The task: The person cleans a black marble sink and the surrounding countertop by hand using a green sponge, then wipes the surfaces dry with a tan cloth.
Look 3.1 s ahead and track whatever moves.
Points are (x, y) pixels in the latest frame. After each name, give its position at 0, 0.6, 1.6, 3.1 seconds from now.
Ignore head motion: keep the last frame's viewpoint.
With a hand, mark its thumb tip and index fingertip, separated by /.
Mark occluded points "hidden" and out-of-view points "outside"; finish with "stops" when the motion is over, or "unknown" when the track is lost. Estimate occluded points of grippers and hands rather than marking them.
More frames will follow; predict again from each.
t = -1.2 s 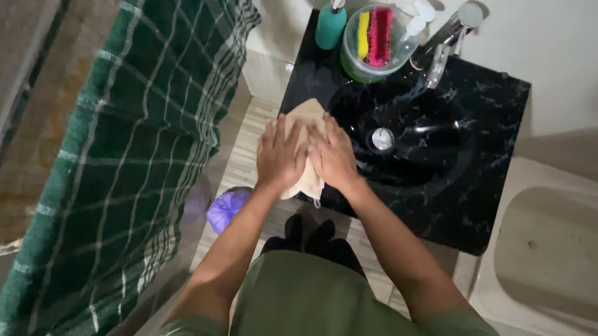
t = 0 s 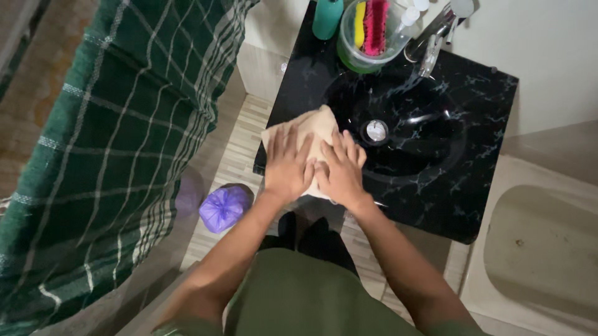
tan cloth: (306, 149) (303, 141) (293, 156) (358, 206)
left hand: (313, 161)/(310, 134) (307, 144)/(303, 117) (286, 173)/(273, 150) (354, 219)/(372, 199)
right hand: (319, 167)/(323, 142) (312, 153)/(310, 125) (289, 188)/(287, 158) (386, 236)/(377, 229)

